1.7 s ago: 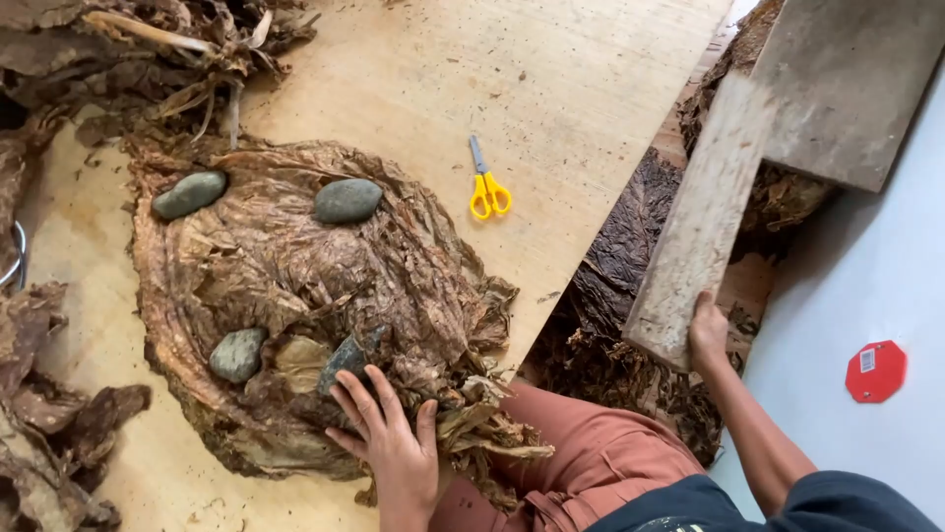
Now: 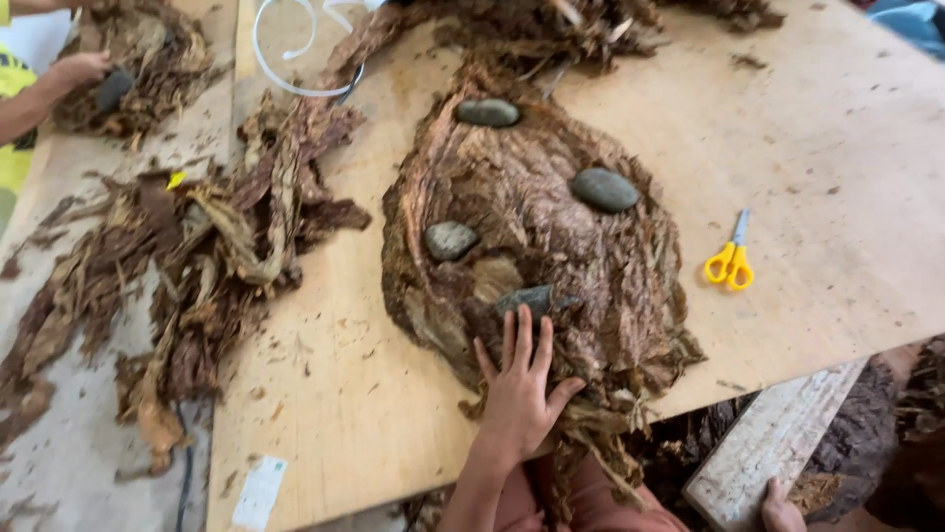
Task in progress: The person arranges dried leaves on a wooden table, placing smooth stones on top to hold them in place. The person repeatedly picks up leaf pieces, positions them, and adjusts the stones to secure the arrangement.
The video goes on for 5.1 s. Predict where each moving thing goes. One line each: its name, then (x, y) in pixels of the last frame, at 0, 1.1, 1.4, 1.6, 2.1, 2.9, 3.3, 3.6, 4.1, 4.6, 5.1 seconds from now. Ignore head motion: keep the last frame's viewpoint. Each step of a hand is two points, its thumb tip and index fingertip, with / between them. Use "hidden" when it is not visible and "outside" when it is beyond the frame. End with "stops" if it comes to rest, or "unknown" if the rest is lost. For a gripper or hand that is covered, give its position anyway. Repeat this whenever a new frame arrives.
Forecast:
long speckled blue-gray stone: (529, 304) (525, 295) (525, 303) (512, 301) (511, 293) (532, 332) (548, 318) stops
left hand: (582, 378)/(547, 316) (518, 307)/(507, 277) (530, 313)/(510, 298) (508, 308)/(495, 291) (489, 302)/(472, 289) (536, 342)/(512, 291) (528, 349)/(520, 301) (530, 346)/(520, 305) (543, 342)/(529, 302) (557, 366)/(547, 317) (570, 374)/(565, 312)

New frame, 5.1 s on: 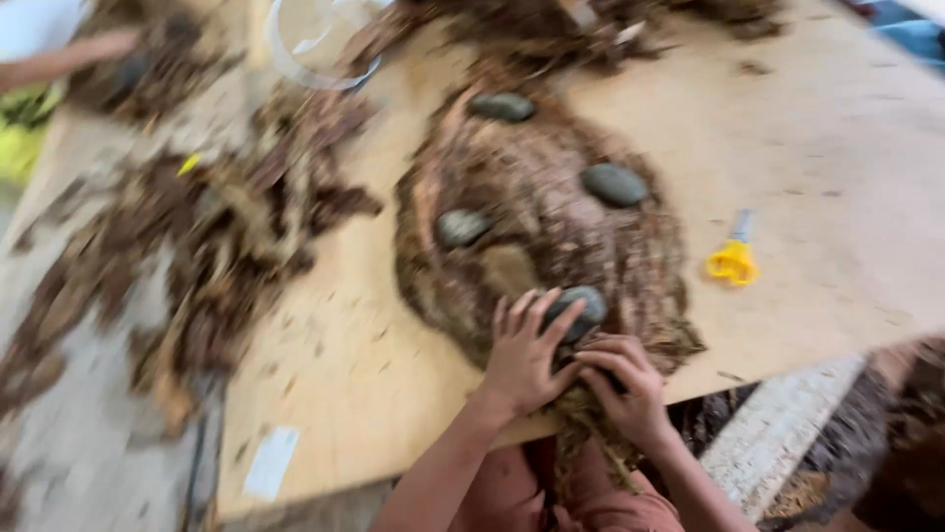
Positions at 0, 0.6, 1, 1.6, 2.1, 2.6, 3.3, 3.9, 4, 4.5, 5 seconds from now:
long speckled blue-gray stone: (571, 313) (549, 321) stops
torn olive-brown dried leaf: (266, 207) (266, 207) (266, 207) (201, 140) (513, 262) (571, 310) (575, 371) (595, 383) (601, 381) (611, 346) (665, 347)
left hand: (586, 365)/(582, 305) (485, 270)/(487, 245) (444, 250)/(447, 232) (147, 122)/(152, 115) (481, 253)/(426, 171) (503, 270)/(442, 222) (474, 283)/(461, 269) (580, 320)/(573, 267) (601, 335)/(590, 273) (572, 356)/(545, 285) (569, 371)/(552, 302)
right hand: (586, 369)/(580, 358) (587, 365)/(581, 359) (609, 350)/(604, 347) (593, 349)/(587, 346) (566, 364)/(568, 298) (636, 294)/(624, 296) (645, 455)/(624, 421) (714, 479)/(679, 415) (683, 420)/(673, 357) (673, 328)/(675, 321) (763, 299)/(763, 294)

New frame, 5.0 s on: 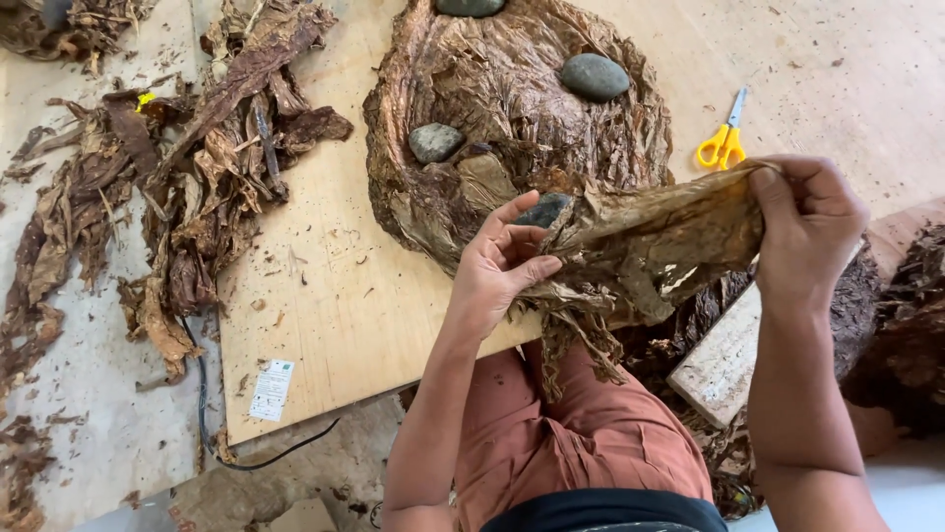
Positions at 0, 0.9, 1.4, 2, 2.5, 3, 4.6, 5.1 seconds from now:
torn olive-brown dried leaf: (657, 236) (652, 241) (676, 243) (780, 168) (764, 192) (792, 184) (810, 210) (787, 247)
left hand: (556, 267)/(536, 199) (614, 237)/(602, 243) (568, 221)/(574, 216) (758, 247)/(749, 234) (656, 217)/(659, 203) (704, 259)/(699, 252) (597, 236)/(617, 220) (687, 293)/(688, 211)
right hand: (762, 172)/(763, 166) (710, 229)/(710, 230) (791, 211)/(796, 210) (902, 131)/(906, 129) (881, 130)/(894, 125) (894, 131)/(897, 138) outside unknown

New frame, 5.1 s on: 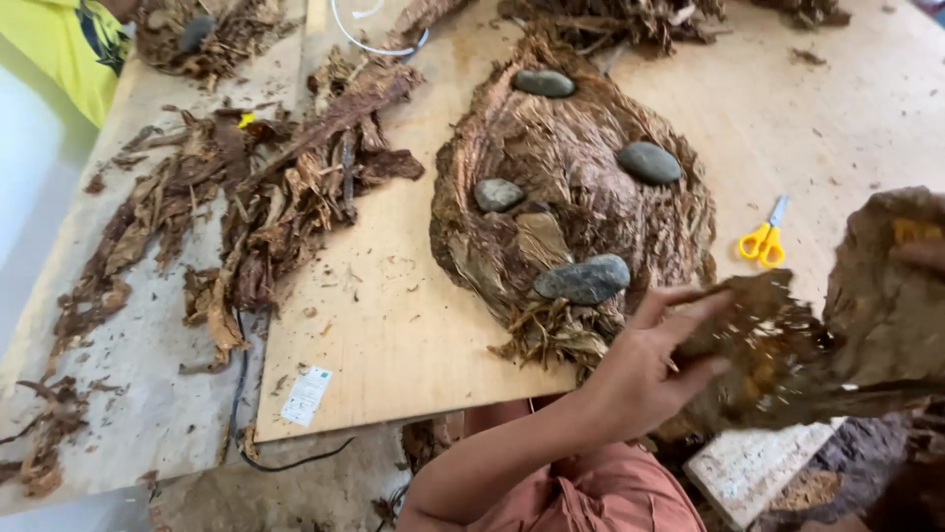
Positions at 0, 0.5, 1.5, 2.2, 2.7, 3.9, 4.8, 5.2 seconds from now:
narrow oblong gray-green stone: (543, 83) (543, 83) hidden hidden hidden (580, 3) (544, 77) (544, 77)
torn olive-brown dried leaf: (820, 340) (646, 153) (570, 184) (572, 190) (568, 173) (567, 184) (564, 186) (570, 194)
left hand: (721, 368)/(729, 294) (563, 135)/(530, 52) (523, 105)/(508, 109) (511, 96)/(519, 87) (515, 84)/(501, 74) (529, 97)/(507, 74) (493, 96)/(487, 79) (528, 59)/(530, 43)

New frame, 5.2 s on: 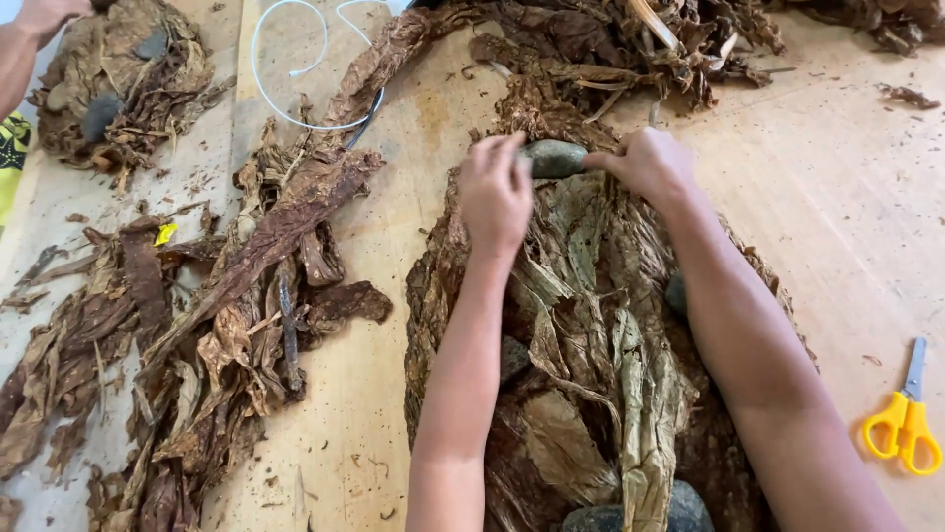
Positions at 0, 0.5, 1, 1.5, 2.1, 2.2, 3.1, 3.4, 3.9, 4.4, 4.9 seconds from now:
smooth oval gray stone: (678, 293) (678, 293) (678, 293) (678, 293) (711, 267) (710, 268) (728, 235) (693, 245) (663, 252) stops
torn olive-brown dried leaf: (591, 296) (597, 286) (613, 309) (611, 286) (612, 284) (606, 282) (597, 285) (595, 289) (590, 277) (600, 304) (590, 304)
left hand: (525, 154)/(525, 133) (583, 216)/(548, 186) (613, 309)/(569, 261) (714, 432)/(707, 376) (700, 357)/(697, 299) (691, 355)/(684, 304) (710, 371)/(710, 314) (714, 375)/(713, 319) (711, 370)/(700, 325) (544, 288)/(539, 299) (507, 282)/(493, 281)
right hand: (590, 170)/(614, 179) (589, 187)/(621, 184) (652, 244)/(676, 201) (675, 295)/(696, 230) (716, 312)/(717, 250) (716, 310)/(711, 253) (765, 272)/(774, 238) (736, 285)/(739, 253) (660, 294)/(694, 258) (653, 304)/(681, 260) (648, 308)/(673, 263)

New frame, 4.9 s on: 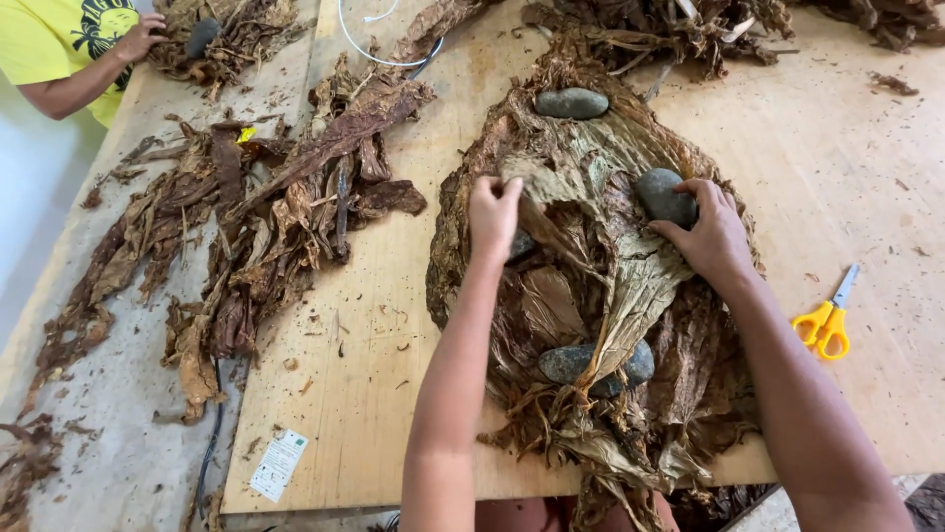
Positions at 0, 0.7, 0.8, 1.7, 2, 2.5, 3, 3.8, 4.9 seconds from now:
torn olive-brown dried leaf: (598, 214) (583, 223) (584, 223) (582, 228) (595, 248) (605, 260) (608, 259) (595, 238) (593, 235)
left hand: (532, 184)/(520, 189) (484, 220)/(483, 200) (487, 219)/(485, 202) (496, 246)/(493, 230) (607, 400)/(580, 371) (599, 400)/(591, 372) (629, 412)/(623, 380) (537, 262)/(543, 250) (526, 235)/(512, 235)
right hand: (648, 232)/(674, 194) (648, 233)/(673, 194) (649, 229)/(676, 190) (637, 346)/(624, 323) (637, 392)/(638, 383) (621, 471)/(624, 423) (644, 365)/(616, 348) (660, 369)/(638, 362) (606, 389)/(624, 314)

